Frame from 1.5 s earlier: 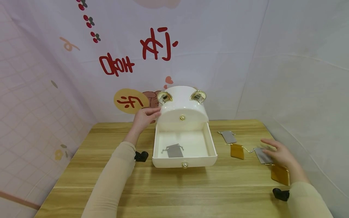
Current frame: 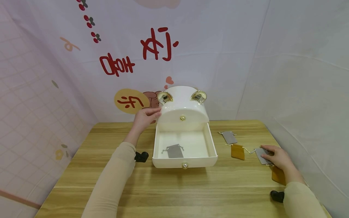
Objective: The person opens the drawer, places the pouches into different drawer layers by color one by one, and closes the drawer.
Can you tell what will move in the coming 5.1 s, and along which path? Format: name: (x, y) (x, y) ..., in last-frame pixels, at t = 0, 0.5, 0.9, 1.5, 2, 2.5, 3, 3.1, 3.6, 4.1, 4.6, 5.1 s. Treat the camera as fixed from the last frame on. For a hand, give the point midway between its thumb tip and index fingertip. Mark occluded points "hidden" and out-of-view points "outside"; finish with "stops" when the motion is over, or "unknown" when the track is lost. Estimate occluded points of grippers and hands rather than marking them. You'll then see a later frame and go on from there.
gray drawstring pouch: (263, 156) (263, 156) (264, 157) (261, 149) (250, 146) (240, 140) (231, 133) (229, 132) (215, 131) (203, 138) (197, 141) (192, 152)
right hand: (262, 151) (263, 151) (265, 149) (264, 140) (252, 137) (244, 131) (234, 123) (232, 122) (218, 121) (204, 128) (198, 132) (197, 129)

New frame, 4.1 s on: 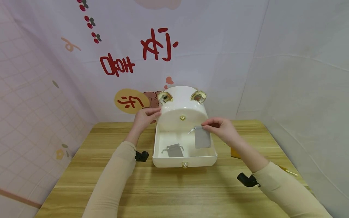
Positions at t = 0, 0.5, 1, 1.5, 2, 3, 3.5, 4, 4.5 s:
gray drawstring pouch: (202, 137) (197, 141) (192, 151) stops
right hand: (204, 127) (198, 131) (196, 128) (208, 125) (222, 125) (230, 131) stops

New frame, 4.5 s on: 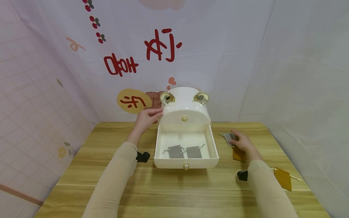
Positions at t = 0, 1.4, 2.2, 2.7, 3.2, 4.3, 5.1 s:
gray drawstring pouch: (230, 139) (228, 140) (228, 140) (227, 141) (227, 136) (226, 126) (214, 126)
right hand: (232, 136) (230, 136) (232, 138) (232, 139) (234, 134) (234, 125) (223, 126)

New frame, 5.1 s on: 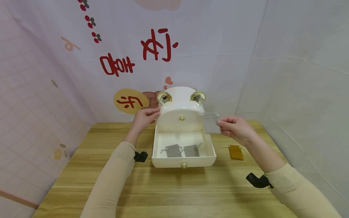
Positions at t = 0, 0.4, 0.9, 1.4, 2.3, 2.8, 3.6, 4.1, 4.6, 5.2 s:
gray drawstring pouch: (212, 124) (199, 130) (191, 136) (183, 144) stops
right hand: (219, 124) (208, 130) (200, 135) (198, 133) (192, 150) (189, 166) (187, 173) (183, 171) (182, 169) (183, 164)

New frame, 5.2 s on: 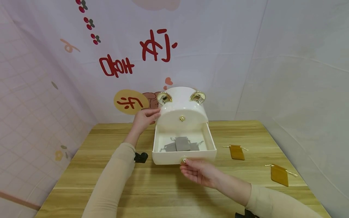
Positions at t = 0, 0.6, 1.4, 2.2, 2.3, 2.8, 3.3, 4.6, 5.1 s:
white rectangular drawer with gold knob: (184, 147) (183, 141) (182, 134) (182, 130) stops
right hand: (183, 164) (183, 154) (182, 141) (181, 134) (182, 133) (182, 136) (184, 145) (183, 144) (181, 142)

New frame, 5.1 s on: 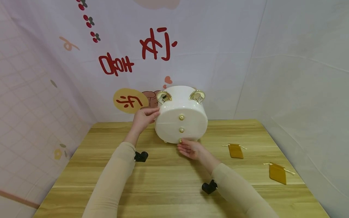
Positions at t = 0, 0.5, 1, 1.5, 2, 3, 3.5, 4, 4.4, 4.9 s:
white curved drawer with gold knob: (181, 139) (181, 139) (181, 140) (181, 142) (182, 145) (183, 152) stops
right hand: (180, 141) (180, 141) (181, 143) (180, 148) (181, 155) (184, 169) (183, 170) (185, 172) (193, 172) (208, 171)

